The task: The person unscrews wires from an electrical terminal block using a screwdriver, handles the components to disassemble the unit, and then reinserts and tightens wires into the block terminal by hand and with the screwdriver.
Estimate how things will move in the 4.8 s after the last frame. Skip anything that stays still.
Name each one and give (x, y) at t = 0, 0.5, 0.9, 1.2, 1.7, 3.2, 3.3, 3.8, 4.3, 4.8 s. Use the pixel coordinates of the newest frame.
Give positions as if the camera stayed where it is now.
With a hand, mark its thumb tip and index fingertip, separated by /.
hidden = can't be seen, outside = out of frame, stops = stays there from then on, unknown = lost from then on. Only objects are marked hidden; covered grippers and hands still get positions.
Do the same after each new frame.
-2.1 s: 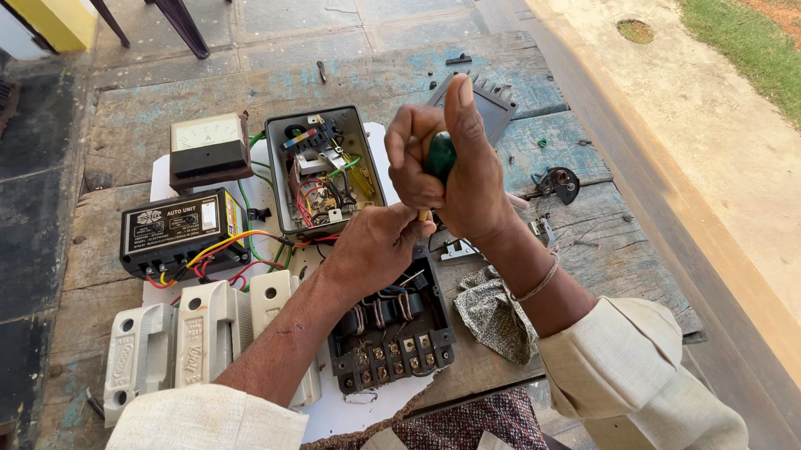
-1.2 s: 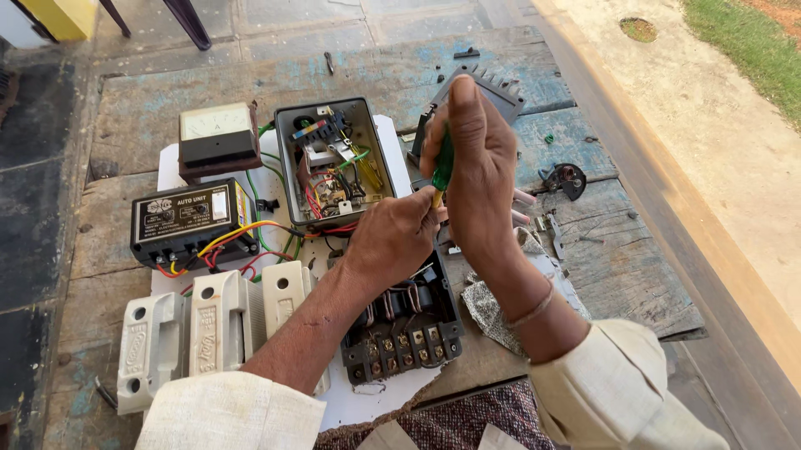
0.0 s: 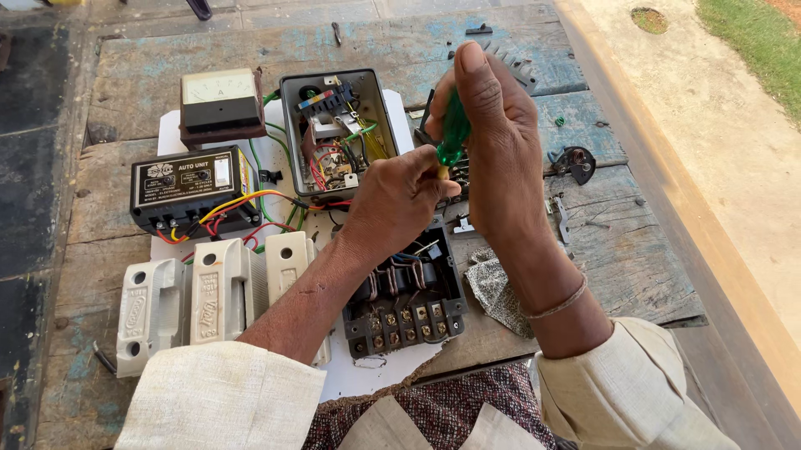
green-handled screwdriver: (451, 143) (455, 142) (452, 130) (442, 150) (477, 130) (329, 140) (332, 146) (306, 156) (329, 136) (326, 143)
left hand: (449, 188)/(435, 176) (439, 186)/(444, 174) (443, 188)/(439, 186) (445, 191)/(442, 172) (445, 194)/(452, 182) (323, 208)/(335, 195) (322, 210)/(329, 198) (328, 203)/(327, 202) (323, 216)/(330, 216) (329, 207)/(329, 212)
right hand: (495, 81)/(445, 127) (478, 44)/(443, 126) (473, 50)/(439, 132) (450, 78)/(429, 126) (512, 55)/(469, 124) (309, 59)/(301, 120) (307, 65)/(296, 127) (270, 75)/(259, 130) (221, 133)/(263, 99) (270, 161)/(271, 92)

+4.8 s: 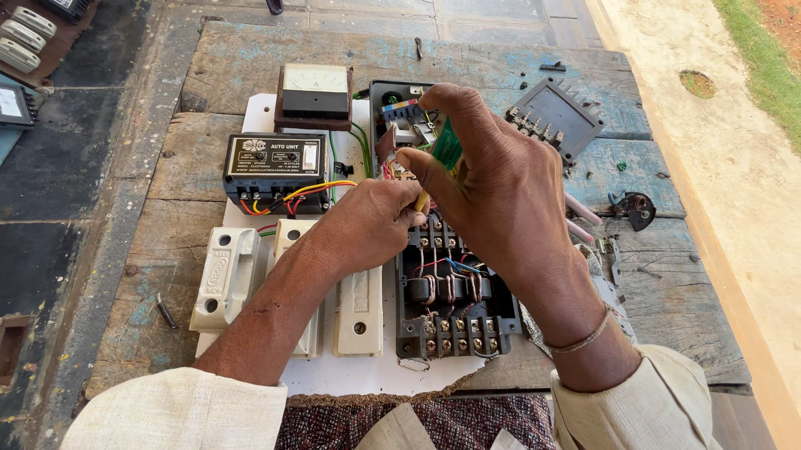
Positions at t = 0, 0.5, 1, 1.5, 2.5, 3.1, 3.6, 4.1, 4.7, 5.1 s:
left hand: (420, 210)/(416, 215) (422, 216)/(409, 225) (430, 220)/(412, 220) (433, 222)/(416, 223) (433, 214)/(421, 220) (432, 221)/(419, 225) (432, 219)/(421, 221) (416, 221)/(414, 224) (412, 214)/(420, 214) (413, 212)/(428, 205)
right hand: (407, 159)/(431, 100) (416, 174)/(418, 105) (404, 172)/(429, 115) (416, 181)/(417, 117) (421, 151)/(459, 133) (412, 172)/(423, 111) (410, 167)/(441, 119) (432, 169)/(434, 115) (428, 155)/(436, 97) (428, 158)/(444, 107)

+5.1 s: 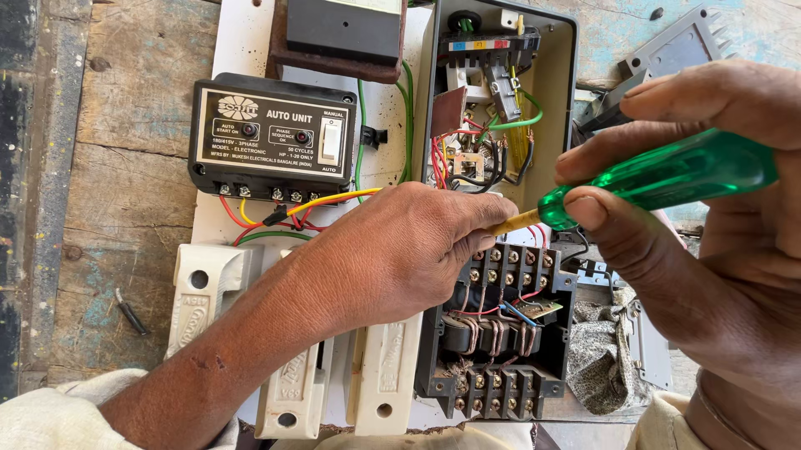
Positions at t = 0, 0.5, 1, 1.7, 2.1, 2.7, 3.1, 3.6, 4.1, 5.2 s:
green-handled screwdriver: (619, 185) (631, 204) (614, 212) (582, 249) (583, 251) (611, 271) (580, 204) (597, 176) (599, 180) (536, 226)
left hand: (493, 241)/(514, 224) (499, 244)/(511, 226) (485, 254)/(494, 247) (482, 254)/(489, 255) (478, 260)/(496, 257) (488, 257)/(509, 253) (500, 261)/(509, 238) (510, 249)/(475, 237) (503, 245)/(469, 230) (491, 251)/(482, 238)
right hand: (571, 201)/(649, 110) (577, 212)/(639, 145) (566, 216)/(665, 136) (530, 265)/(623, 198) (550, 269)/(620, 205) (695, 197)/(613, 293) (764, 175)/(571, 274) outside/(608, 229) outside/(599, 229) (788, 202)/(560, 206)

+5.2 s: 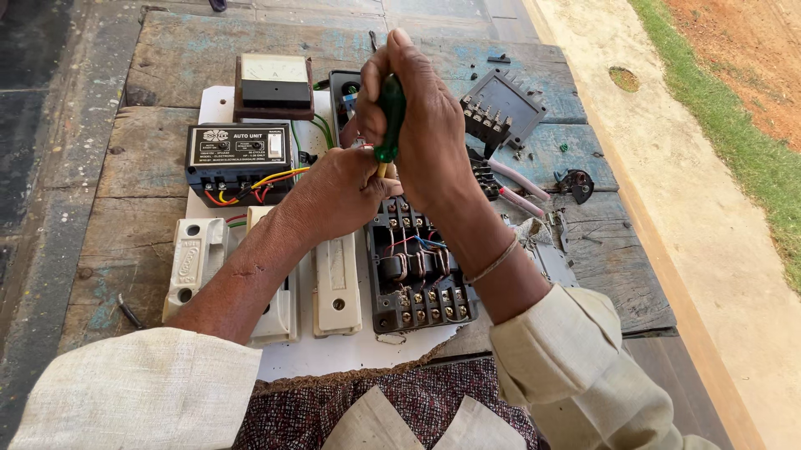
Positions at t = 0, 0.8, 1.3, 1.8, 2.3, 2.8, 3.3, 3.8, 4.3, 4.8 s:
green-handled screwdriver: (389, 131) (394, 130) (401, 123) (403, 128) (398, 124) (407, 125) stops
left hand: (389, 181)/(384, 180) (393, 177)/(382, 174) (396, 175)/(399, 169) (405, 166)/(405, 173) (402, 179)/(387, 172) (408, 183)/(398, 172) (403, 176)/(393, 179) (411, 167)/(409, 179) (403, 177)/(394, 173) (407, 180)/(396, 172)
right hand: (410, 42)/(377, 94) (421, 53)/(386, 103) (418, 32)/(387, 106) (437, 45)/(384, 85) (434, 70)/(385, 88) (452, 64)/(397, 104) (436, 41)/(388, 103) (448, 44)/(393, 94) (456, 47)/(412, 105) (442, 42)/(397, 104)

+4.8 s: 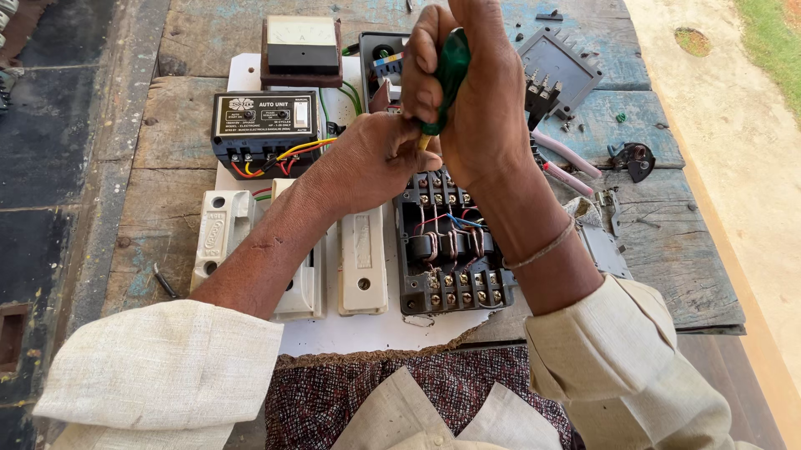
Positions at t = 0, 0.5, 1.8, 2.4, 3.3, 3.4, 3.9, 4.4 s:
green-handled screwdriver: (442, 94) (441, 105) (411, 94) (403, 86) (404, 85) (398, 83) (383, 52) (519, 126)
black terminal block with coils: (451, 244) (451, 244) (448, 254) (447, 256) (443, 254) (446, 254) (522, 238) (545, 250)
left hand: (436, 159)/(425, 150) (440, 152)/(437, 160) (431, 159)/(395, 157) (429, 151)/(402, 154) (429, 147)/(397, 158) (424, 144)/(395, 159) (420, 103)/(400, 121) (514, 177)/(499, 197)
right hand: outside/(428, 72) outside/(431, 60) (466, 334)/(434, 200) (461, 333)/(445, 202) (402, 267)/(460, 176) (404, 263)/(465, 169) (498, 244)/(537, 158) (503, 262)/(568, 155)

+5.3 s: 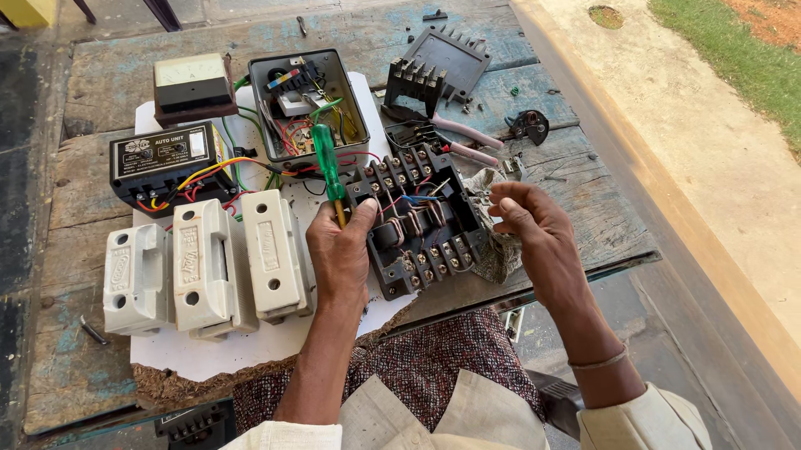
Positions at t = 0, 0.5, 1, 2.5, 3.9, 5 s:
green-handled screwdriver: (332, 175) (285, 135) (275, 125) (280, 119) (268, 122) (274, 103)
black terminal block with coils: (416, 221) (389, 193) (383, 186) (388, 171) (395, 153) (395, 143)
left hand: (372, 206)/(368, 208) (331, 174)/(335, 164) (327, 176)/(328, 160) (339, 161)/(333, 155) (340, 157)/(331, 144) (348, 156)/(324, 133)
right hand: (508, 202)/(495, 189) (483, 227)/(456, 240) (478, 221)/(465, 230) (472, 212)/(472, 208) (403, 251)/(388, 256) (394, 244)/(384, 237)

